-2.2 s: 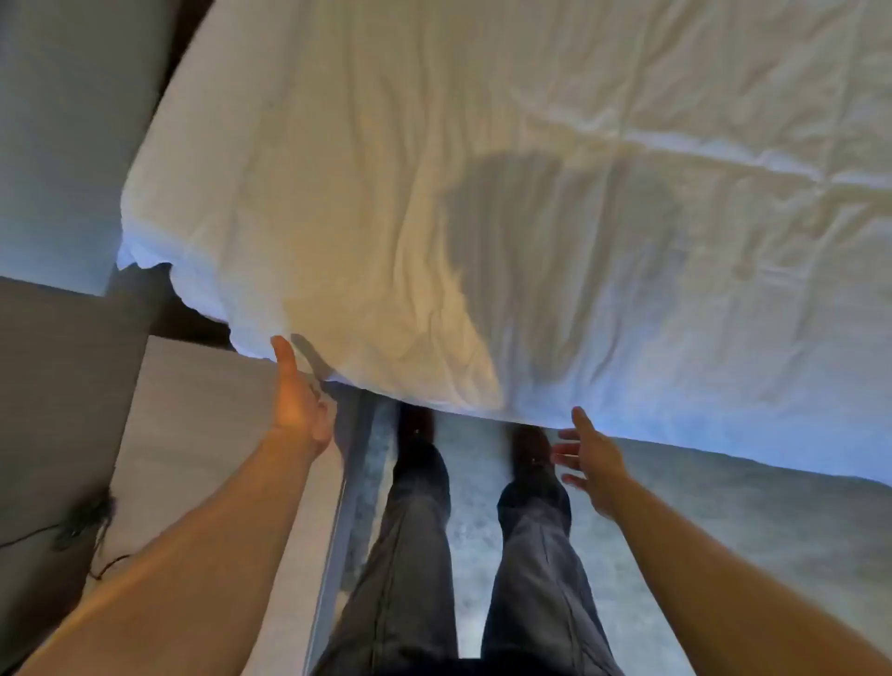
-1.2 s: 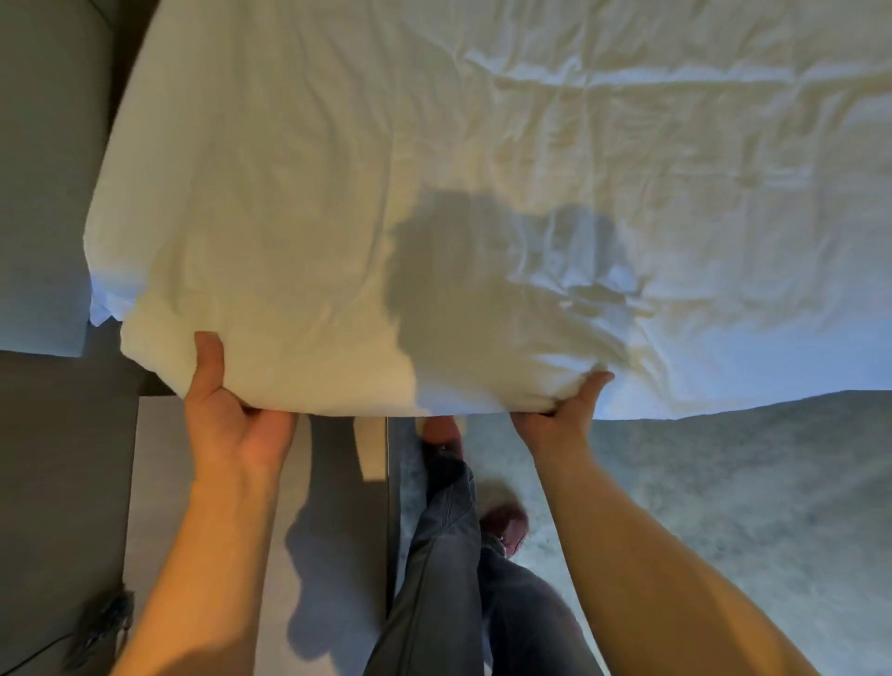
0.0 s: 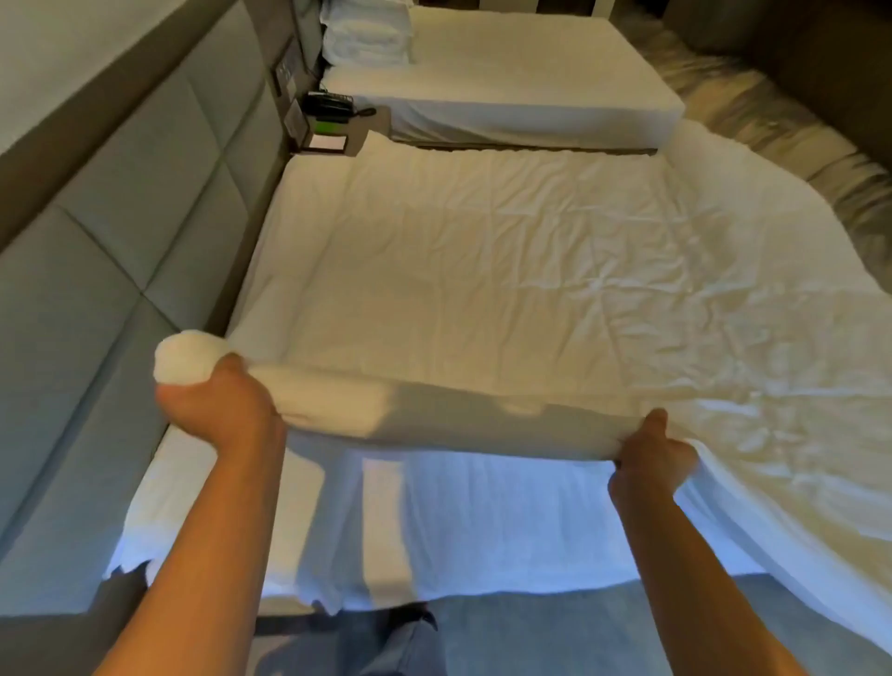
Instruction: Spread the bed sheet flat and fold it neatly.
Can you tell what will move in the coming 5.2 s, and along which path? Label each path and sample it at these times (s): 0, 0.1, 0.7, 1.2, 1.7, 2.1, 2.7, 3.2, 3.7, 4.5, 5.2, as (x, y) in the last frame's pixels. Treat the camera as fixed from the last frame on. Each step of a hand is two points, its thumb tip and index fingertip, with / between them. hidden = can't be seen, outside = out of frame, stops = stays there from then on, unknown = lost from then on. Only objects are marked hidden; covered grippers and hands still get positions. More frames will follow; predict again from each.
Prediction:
white duvet: (585, 293) (579, 267) (542, 278) (521, 279) (484, 296) (486, 305) (498, 313) (540, 315) (580, 326) (580, 313) (650, 310)
left hand: (231, 358)/(215, 363) (265, 277)/(240, 271) (354, 325)/(307, 319) (307, 337)/(303, 357) (304, 351)/(280, 373) (359, 274)/(347, 288) (326, 279)/(306, 293) (505, 305)/(494, 284) (571, 341)/(546, 337) (551, 324)/(528, 310) (734, 346)/(704, 330)
right hand: (658, 410)/(637, 432) (654, 340)/(639, 357) (518, 314)/(524, 314) (463, 326)/(471, 317) (446, 348)/(452, 331) (450, 337)/(456, 323) (442, 327)/(446, 308) (598, 351)/(620, 347) (671, 364)/(689, 374) (656, 336)/(668, 322) (806, 368)/(832, 360)

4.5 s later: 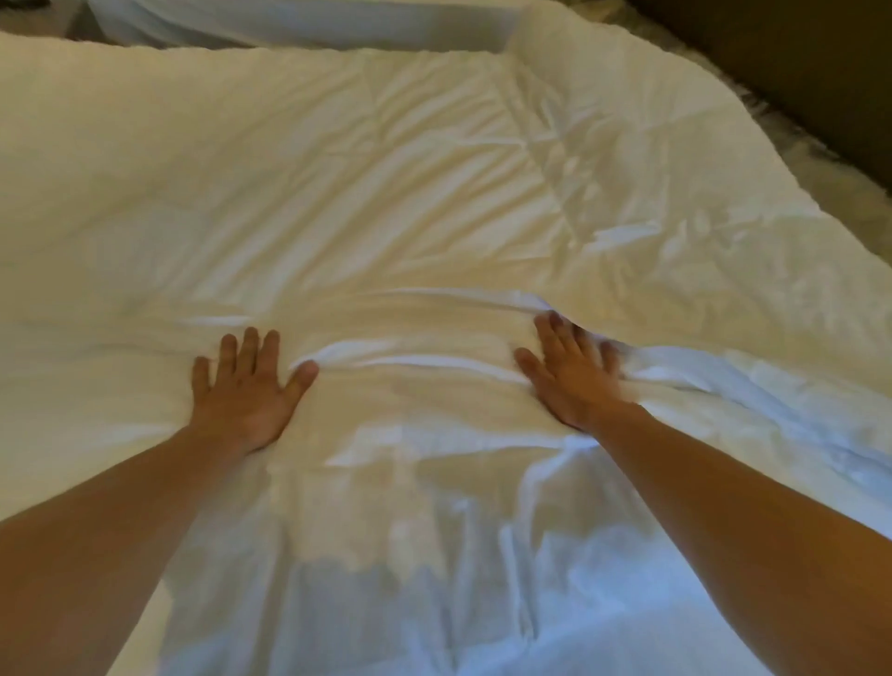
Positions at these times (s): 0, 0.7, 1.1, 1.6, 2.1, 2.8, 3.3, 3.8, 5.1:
white duvet: (418, 307) (589, 282) (643, 278) (581, 258) (690, 252) (826, 250) (735, 225) (716, 236) (653, 214)
left hand: (308, 363)/(271, 334) (666, 350)/(607, 318) (713, 325)/(626, 342) (586, 276)/(552, 288) (755, 261)/(695, 256) (836, 285)/(787, 313) (793, 249)/(753, 256) (838, 248)/(783, 266) (753, 236)/(716, 216)
right hand: (523, 352)/(543, 315) (795, 375)/(830, 347) (842, 360)/(853, 387) (721, 266)/(733, 275) (880, 344)/outside outside outside (877, 260)/(860, 250) (790, 242)/(782, 225)

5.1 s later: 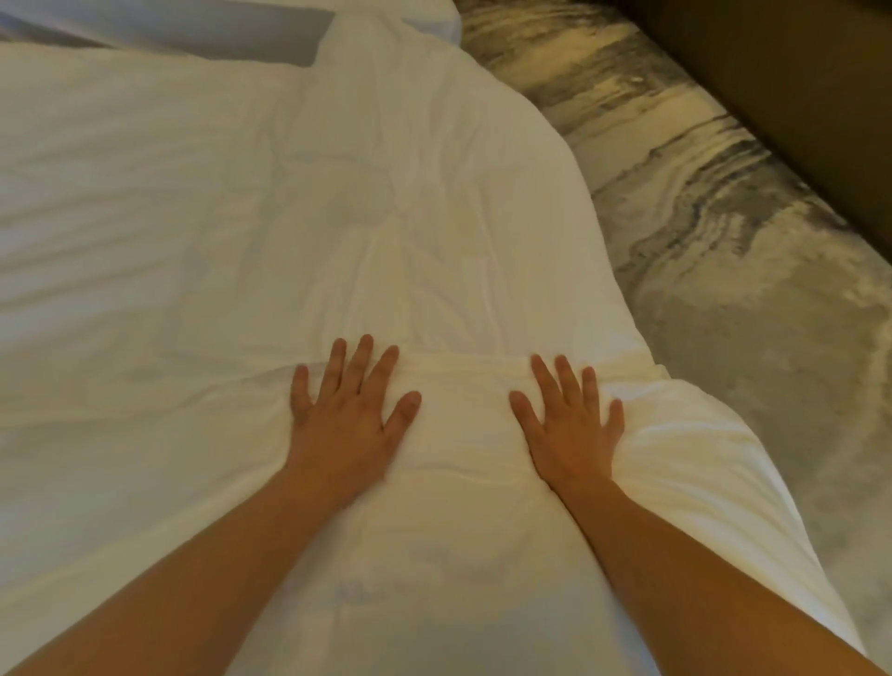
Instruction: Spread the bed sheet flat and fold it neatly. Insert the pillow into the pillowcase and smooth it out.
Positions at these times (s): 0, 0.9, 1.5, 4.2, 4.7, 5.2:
white duvet: (321, 321) (318, 226) (323, 229) hidden (340, 463) (470, 102)
left hand: (408, 391)/(388, 342) (360, 281)/(345, 252) (355, 279)/(340, 260) unknown
right hand: (519, 395)/(538, 357) (491, 264)/(502, 243) (476, 100)/(518, 129) unknown

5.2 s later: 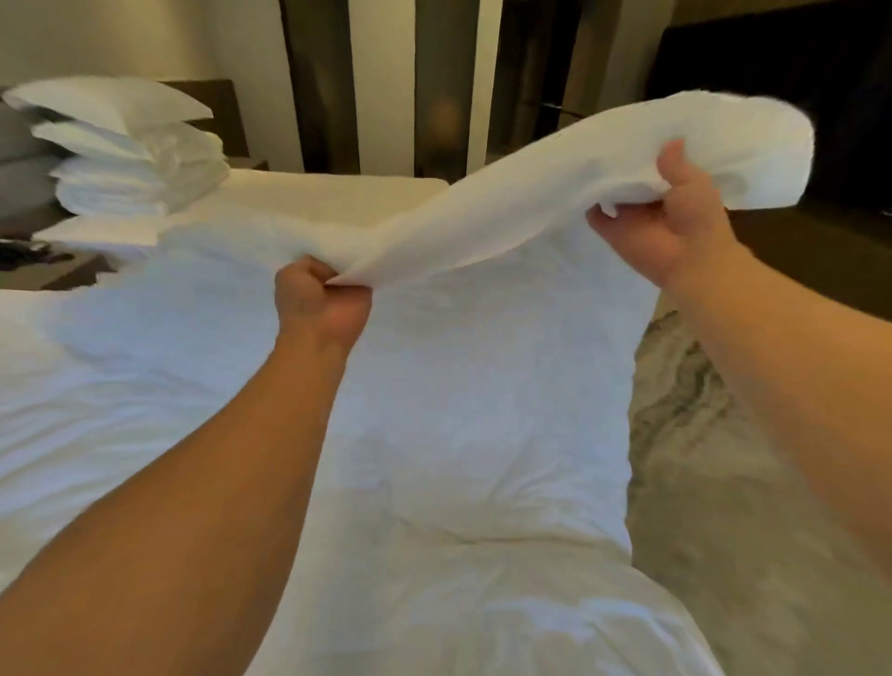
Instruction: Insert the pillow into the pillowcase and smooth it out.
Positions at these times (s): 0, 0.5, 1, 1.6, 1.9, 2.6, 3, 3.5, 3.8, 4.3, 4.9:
white duvet: (404, 404) (353, 534) (397, 571) (379, 551) (267, 562) (201, 551) (137, 575) (108, 573) (37, 594) outside outside
left hand: (337, 295)/(324, 241) (386, 549)/(385, 545) (380, 530)/(373, 522) (392, 544)/(385, 538) (316, 519)/(355, 546) (159, 428)/(159, 457) (55, 515)/(64, 501) (7, 484)/(25, 489) outside outside outside
right hand: (658, 182)/(636, 194) (619, 547)/(610, 557) (631, 505)/(605, 517) (559, 547)/(557, 551) (394, 506)/(374, 525) (303, 559)/(306, 550) (289, 541)/(288, 531) (212, 555)/(238, 551) (85, 545)/(94, 543) (94, 564)/(94, 564) outside

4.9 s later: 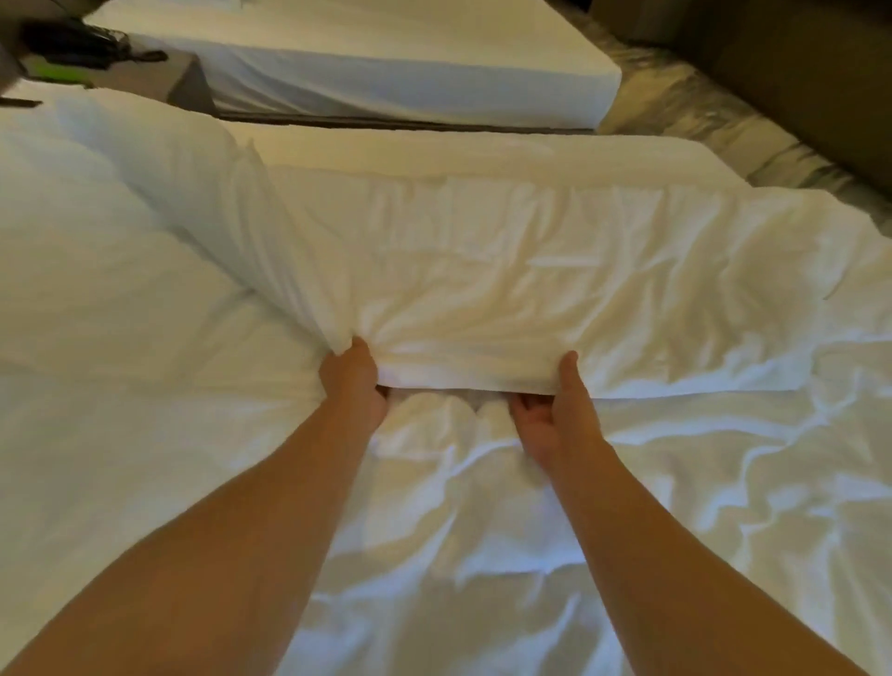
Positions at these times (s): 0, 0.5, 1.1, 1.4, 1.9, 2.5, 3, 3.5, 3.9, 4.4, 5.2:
white duvet: (460, 390) (385, 394) (334, 394) (326, 389) (228, 406) (196, 388) (235, 320) (241, 301) (133, 334) (107, 339) (137, 393)
left hand: (363, 335)/(355, 342) (312, 296)/(224, 278) (234, 336)/(230, 336) (246, 278)/(152, 249) (69, 343)/(134, 330) (52, 350)/(112, 351) (154, 221)/(45, 165) (19, 172)/(35, 174) outside outside outside
right hand: (556, 349)/(536, 357) (461, 359)/(454, 362) (310, 340)/(308, 349) (321, 380)/(337, 380) (316, 374)/(337, 377) (172, 311)/(150, 333) (196, 322)/(224, 329) (204, 310)/(241, 322) (119, 298)/(95, 296) (138, 309)/(111, 310) (133, 359)/(184, 316)

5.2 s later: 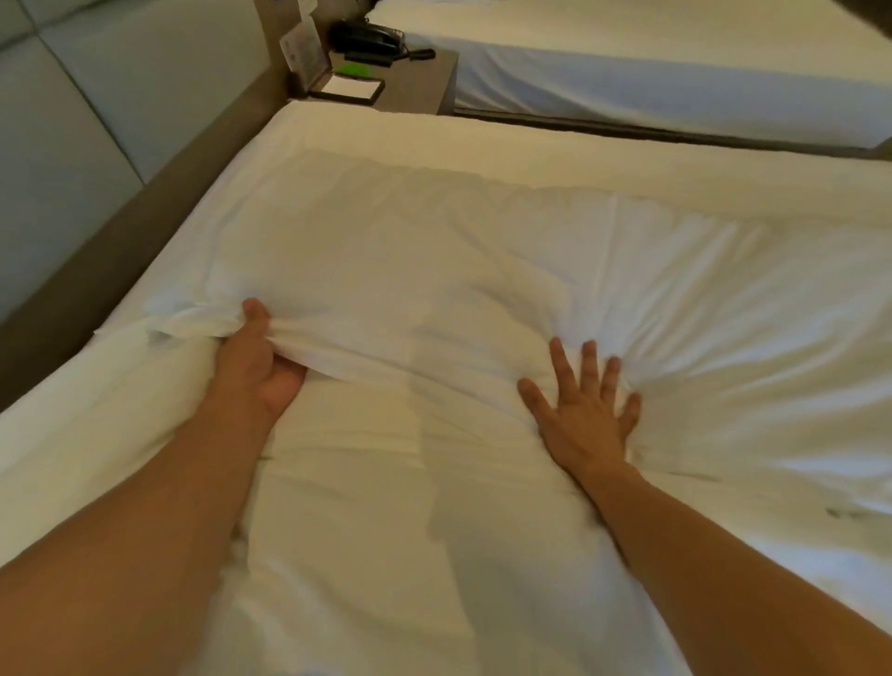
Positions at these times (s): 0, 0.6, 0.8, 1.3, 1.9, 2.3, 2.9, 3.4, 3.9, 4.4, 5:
white duvet: (530, 418) (467, 394) (468, 392) (470, 409) (544, 438) outside outside outside outside outside outside
left hand: (260, 300)/(275, 297) (238, 254)/(172, 280) (236, 259)/(195, 283) (292, 280)/(269, 331) (217, 228)/(200, 205) outside/(838, 11) outside outside outside outside outside
right hand: (527, 383)/(557, 341) (526, 391)/(558, 346) (530, 393)/(563, 348) (532, 394)/(564, 350) (554, 401)/(572, 358) outside/(783, 329) outside outside/(882, 372) outside outside outside

